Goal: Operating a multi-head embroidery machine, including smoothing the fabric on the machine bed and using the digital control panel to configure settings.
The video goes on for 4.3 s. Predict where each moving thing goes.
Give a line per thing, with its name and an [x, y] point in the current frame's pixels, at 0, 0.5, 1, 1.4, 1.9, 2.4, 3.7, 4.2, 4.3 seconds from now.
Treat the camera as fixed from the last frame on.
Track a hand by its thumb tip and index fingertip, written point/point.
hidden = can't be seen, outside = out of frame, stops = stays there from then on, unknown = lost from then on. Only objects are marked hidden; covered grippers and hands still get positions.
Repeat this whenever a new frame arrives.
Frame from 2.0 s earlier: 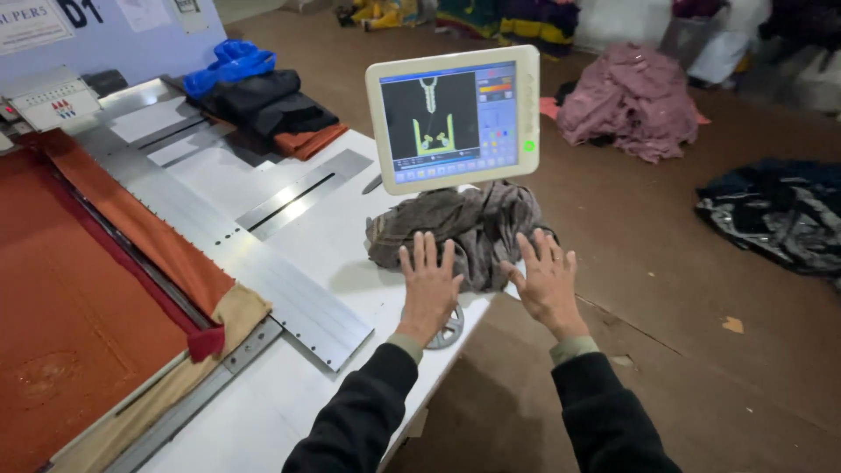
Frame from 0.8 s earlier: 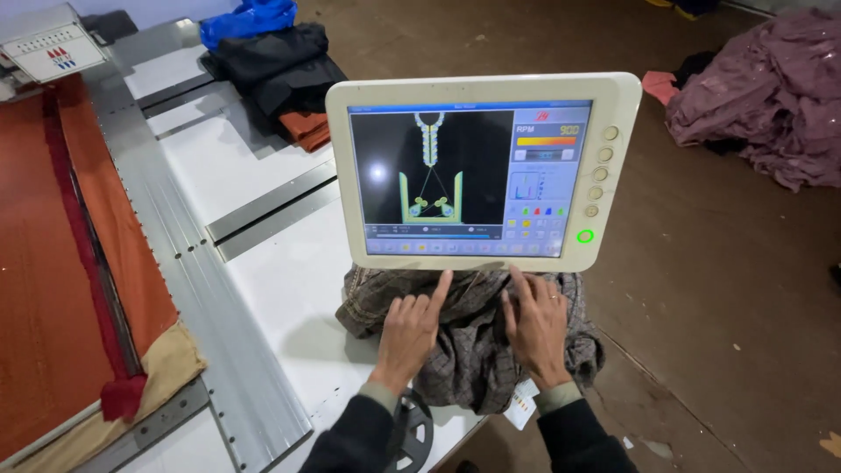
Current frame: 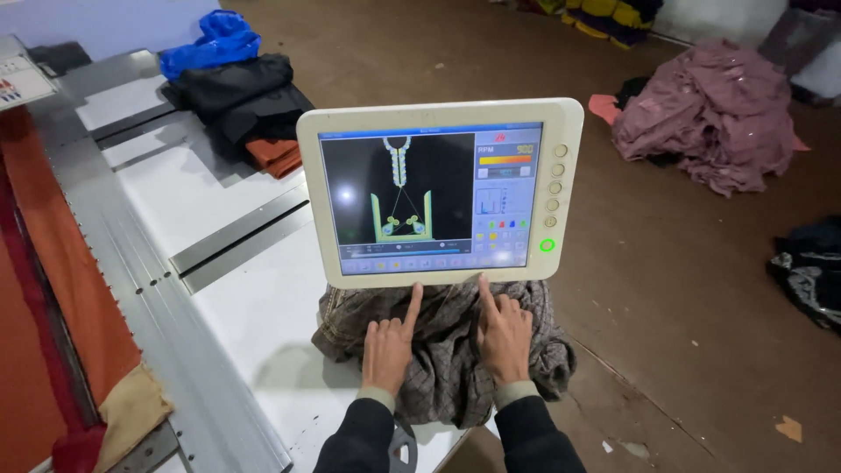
left hand: [387, 335]/[419, 292] [396, 337]/[416, 290] [387, 334]/[418, 292] [394, 335]/[416, 291] [393, 332]/[417, 291] [395, 331]/[418, 291] [401, 330]/[423, 286] [376, 339]/[394, 292] [365, 340]/[381, 293]
right hand: [485, 313]/[483, 279] [487, 316]/[481, 283] [493, 317]/[487, 286] [494, 315]/[489, 282] [492, 313]/[486, 282] [477, 308]/[471, 276] [472, 318]/[475, 283] stops

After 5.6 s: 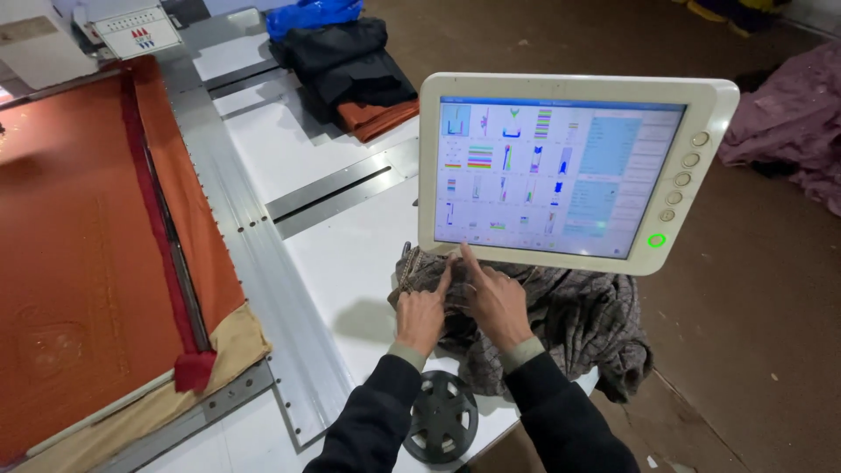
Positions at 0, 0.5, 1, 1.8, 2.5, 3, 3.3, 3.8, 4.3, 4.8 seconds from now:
right hand: [470, 288]/[465, 246] [500, 291]/[502, 256] [522, 298]/[521, 264] [512, 300]/[518, 263] [491, 286]/[485, 246] [489, 281]/[487, 242] [489, 281]/[487, 243] [484, 282]/[485, 243] [490, 284]/[486, 244] [492, 284]/[488, 244]

